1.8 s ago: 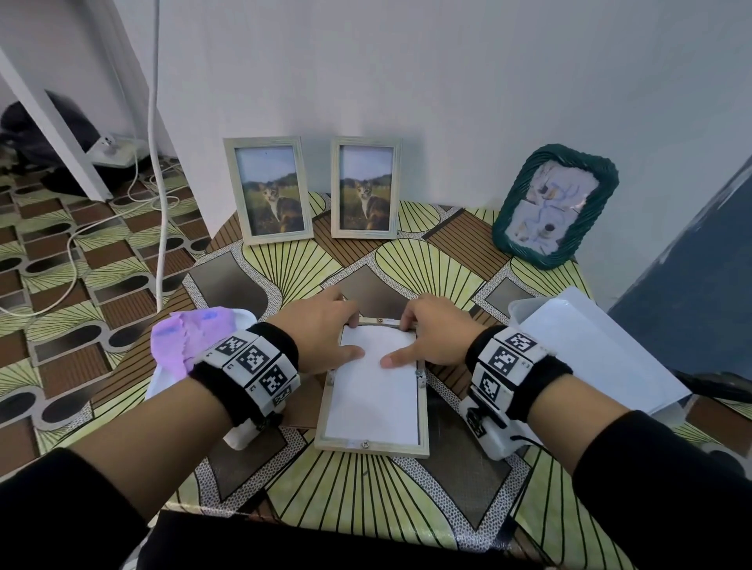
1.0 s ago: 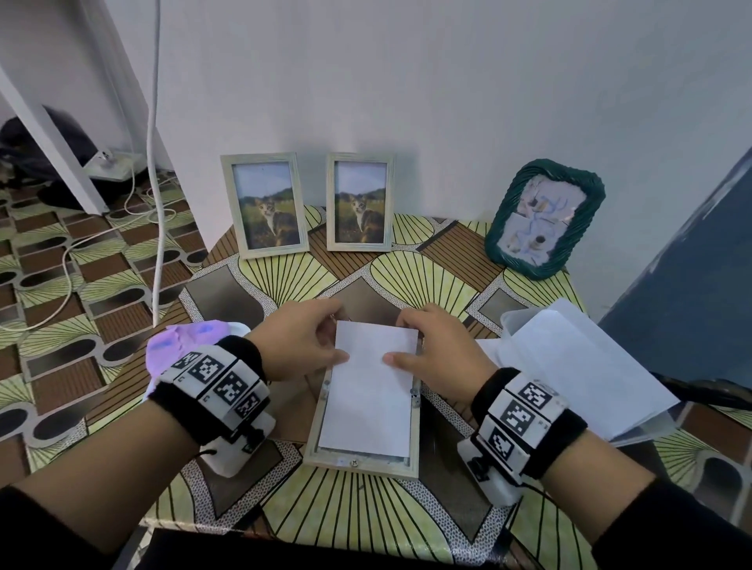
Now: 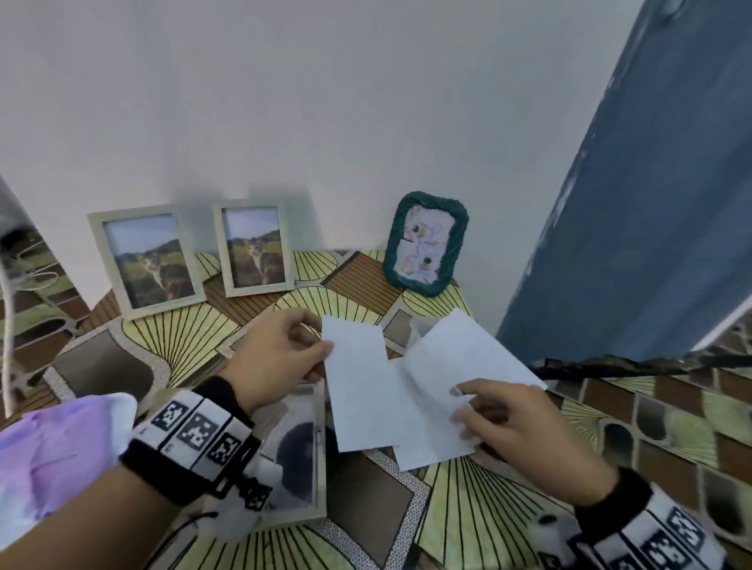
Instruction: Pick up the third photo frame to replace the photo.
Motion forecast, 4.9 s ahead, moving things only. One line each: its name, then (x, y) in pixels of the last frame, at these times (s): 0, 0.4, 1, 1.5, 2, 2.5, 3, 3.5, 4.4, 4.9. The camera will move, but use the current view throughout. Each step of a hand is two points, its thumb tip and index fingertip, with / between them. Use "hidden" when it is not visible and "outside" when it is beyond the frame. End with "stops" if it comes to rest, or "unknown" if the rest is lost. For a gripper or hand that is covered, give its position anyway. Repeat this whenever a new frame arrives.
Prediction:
white-backed photo sheet: (362, 383) (410, 408) (381, 383) stops
furniture collage photo with white back: (472, 358) (472, 358) (472, 358) (487, 377) (511, 320) (393, 322) (294, 421) (269, 452) (297, 438) (297, 438)
brown frame backing board: (180, 434) (180, 434) (180, 434) (180, 434) (180, 434) (180, 434) (180, 434) (180, 434) (186, 483) (157, 455)
left hand: (332, 344)/(328, 332) (388, 368)/(378, 345) (414, 358)/(395, 315) (419, 382)/(400, 331) (417, 370)/(394, 323) (316, 312)/(337, 283) (239, 463)/(253, 399) (251, 499)/(244, 414) (212, 554)/(223, 459) (166, 489)/(193, 429)
right hand: (458, 409)/(447, 393) (454, 411)/(444, 391) (505, 353)/(504, 351) (500, 362)/(508, 366) (534, 310)/(537, 322) (441, 315)/(451, 312) (332, 418)/(324, 395) (304, 449)/(309, 420) (308, 442)/(298, 392) (308, 445)/(299, 392)

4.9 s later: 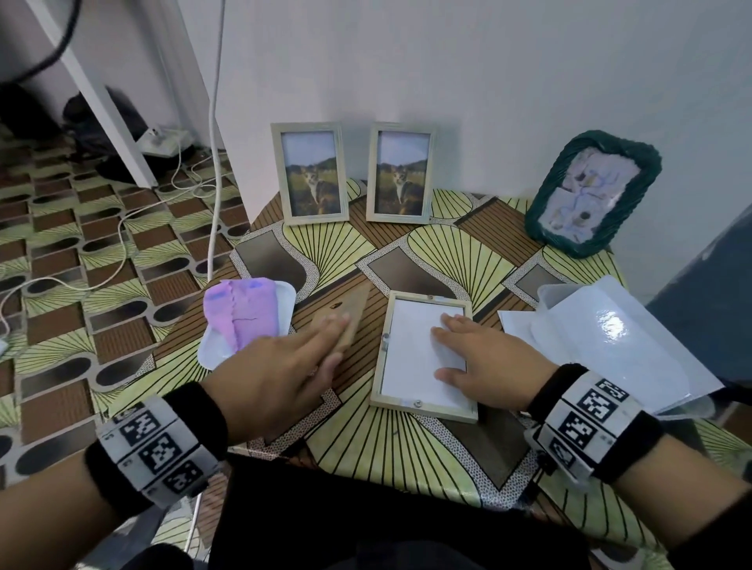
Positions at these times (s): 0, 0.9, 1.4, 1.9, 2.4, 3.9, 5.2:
brown frame backing board: (335, 329) (395, 343) (396, 345) (417, 355) (426, 361) (417, 369) (407, 360)
left hand: (340, 357)/(352, 320) (391, 401)/(414, 341) (366, 371)/(408, 353) (374, 370)/(427, 352) (411, 370)/(430, 348) (394, 368)/(376, 349) (373, 359)/(365, 309)
right hand: (435, 366)/(430, 318) (448, 371)/(464, 341) (446, 374)/(457, 334) (455, 348)/(469, 347) (450, 344)/(451, 343) (437, 348)/(467, 355) (478, 367)/(471, 365)

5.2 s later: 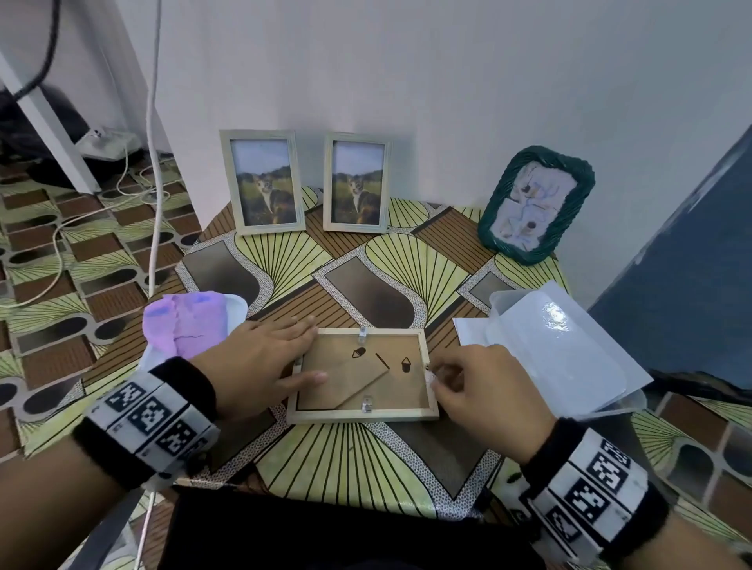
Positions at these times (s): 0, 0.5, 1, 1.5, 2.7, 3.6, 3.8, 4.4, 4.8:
light wooden photo frame: (363, 375) (364, 374) (352, 383) (352, 383) (349, 386) (354, 388) (358, 388) (383, 307) (388, 328)
furniture collage photo with white back: hidden hidden hidden hidden hidden hidden hidden (384, 307) (390, 328)
brown frame backing board: (362, 373) (363, 372) (352, 381) (351, 380) (351, 383) (356, 385) (360, 383) hidden hidden
left hand: (327, 374)/(321, 322) (310, 404)/(304, 338) (304, 409)/(293, 356) (302, 409)/(297, 349) (299, 411)/(300, 350) (313, 431)/(336, 366) (309, 420)/(334, 376) (322, 325)/(345, 294) (330, 355)/(343, 305)
right hand: (432, 376)/(426, 375) (423, 370)/(428, 367) (416, 391)/(422, 362) (417, 391)/(423, 361) (402, 389)/(424, 363) (400, 350)/(405, 344) (411, 339)/(405, 356) (473, 268)/(451, 266) (447, 286)/(443, 274)

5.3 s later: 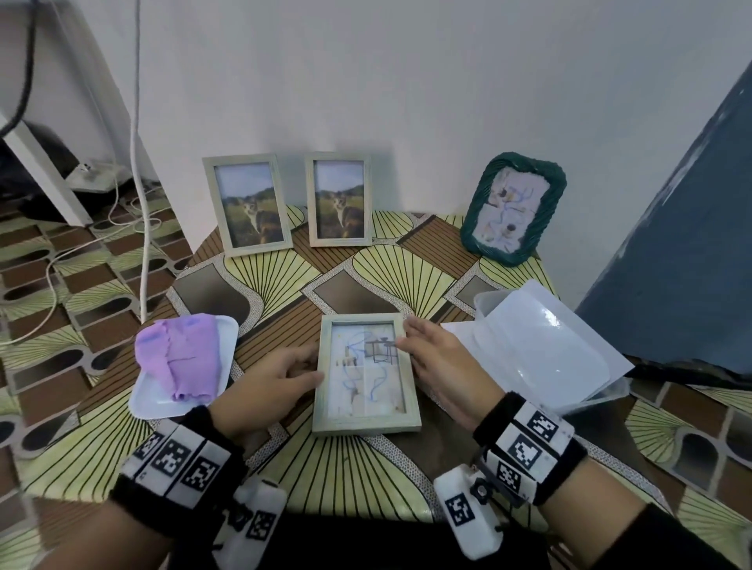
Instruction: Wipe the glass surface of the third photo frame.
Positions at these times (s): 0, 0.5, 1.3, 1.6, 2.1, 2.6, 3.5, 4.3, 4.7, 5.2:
light wooden photo frame: (365, 373) (357, 378) (353, 379) (360, 379) (358, 377) (364, 384) (369, 384) (371, 396) stops
furniture collage photo with white back: (365, 371) (359, 377) (358, 378) (380, 399) (373, 391) (366, 382) (365, 396) (367, 412) (372, 383) (373, 402)
purple cloth: (179, 355) (182, 352) (262, 317) (351, 360) (352, 376) (346, 380) (358, 363) (356, 363) (368, 413) (372, 366)
left hand: (323, 375)/(344, 358) (218, 388)/(202, 349) (261, 342)/(277, 320) (355, 396)/(363, 352) (331, 338)/(338, 324) (330, 424)/(332, 325) (334, 420)/(331, 324) (340, 447)/(341, 340) stops
right hand: (397, 339)/(404, 314) (394, 367)/(384, 342) (389, 383)/(385, 346) (397, 378)/(390, 352) (405, 342)/(398, 341) (332, 377)/(338, 344) (389, 399)/(346, 359) (368, 406)/(335, 349) (401, 430)/(353, 417) (391, 377)/(359, 349)

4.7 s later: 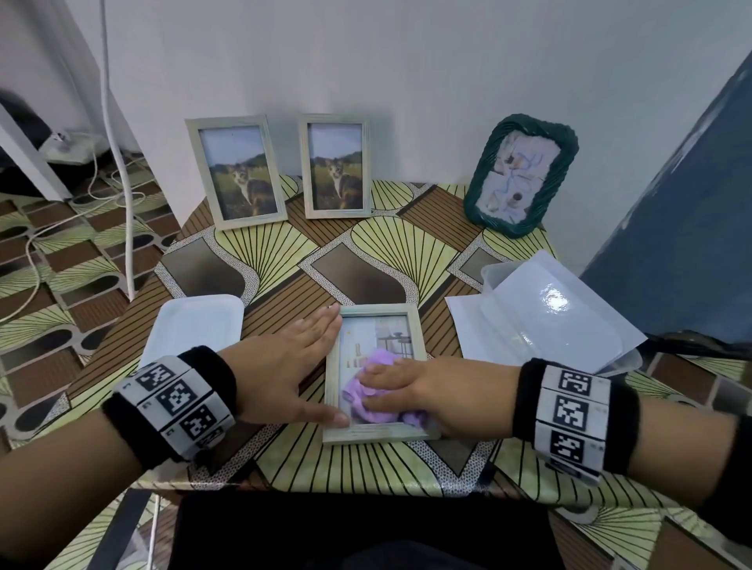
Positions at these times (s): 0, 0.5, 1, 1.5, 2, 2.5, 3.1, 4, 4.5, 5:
furniture collage photo with white back: (378, 358) (383, 379) (379, 356) (372, 375) (375, 386) (369, 374) (370, 396) (374, 383) (377, 379) (370, 385)
purple cloth: (376, 389) (379, 342) (369, 388) (398, 371) (356, 344) (398, 388) (355, 349) (366, 343) (379, 343) (412, 352)
left hand: (347, 421)/(342, 313) (349, 425)/(342, 315) (347, 425)/(343, 315) (344, 431)/(343, 314) (346, 427)/(344, 314) (343, 429)/(343, 313) (344, 426)/(345, 313) (343, 425)/(344, 311) (344, 420)/(346, 310) (399, 384)/(407, 345)
right hand: (409, 405)/(359, 393) (398, 352)/(363, 324) (394, 398)/(341, 387) (399, 373)/(398, 385) (375, 368)/(372, 370) (420, 405)/(421, 411) (381, 381)/(378, 378) (389, 352)/(393, 358) (386, 338)/(370, 305) (437, 320)/(408, 321)

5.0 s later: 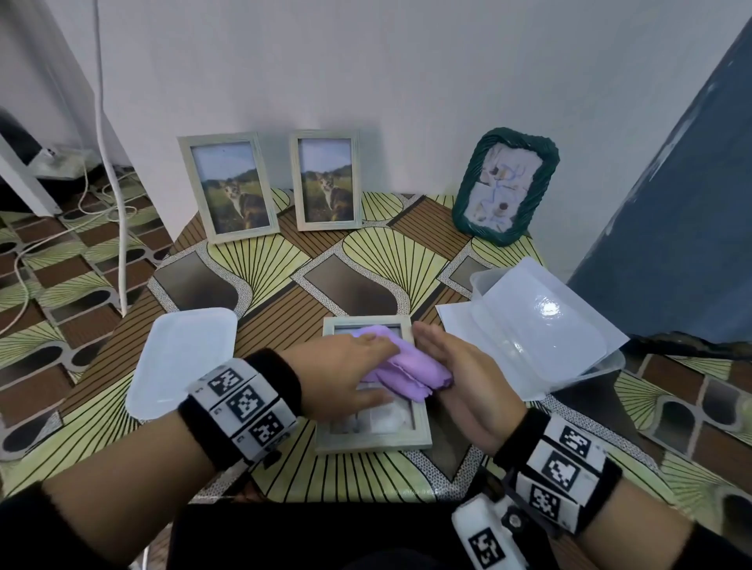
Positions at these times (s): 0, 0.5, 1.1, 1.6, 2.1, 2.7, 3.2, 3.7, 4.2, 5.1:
light wooden photo frame: (372, 384) (372, 384) (372, 384) (372, 384) (372, 384) (372, 384) (370, 383) (372, 277) (402, 260) (422, 182)
furniture collage photo with white back: (376, 415) (376, 415) (376, 415) (376, 415) (376, 415) (376, 415) (362, 383) (370, 258) (409, 224) (433, 133)
purple cloth: (402, 362) (398, 374) (295, 321) (190, 335) (192, 354) (148, 339) stops
left hand: (392, 393)/(398, 355) (367, 354)/(384, 348) (267, 313)/(306, 306) (154, 343)/(193, 318) (235, 368)/(199, 370) (265, 369)/(259, 331) (337, 368)/(337, 324) (313, 283)/(315, 219) (336, 263)/(344, 190) (369, 190)/(374, 129)
right hand: (427, 329)/(398, 331) (427, 320)/(406, 327) (419, 328)/(392, 332) (407, 326)/(382, 335) (430, 322)/(414, 320) (417, 340)/(405, 331) (390, 359)/(379, 345) (431, 276)/(433, 231) (466, 241)/(449, 206) (477, 144)/(460, 143)

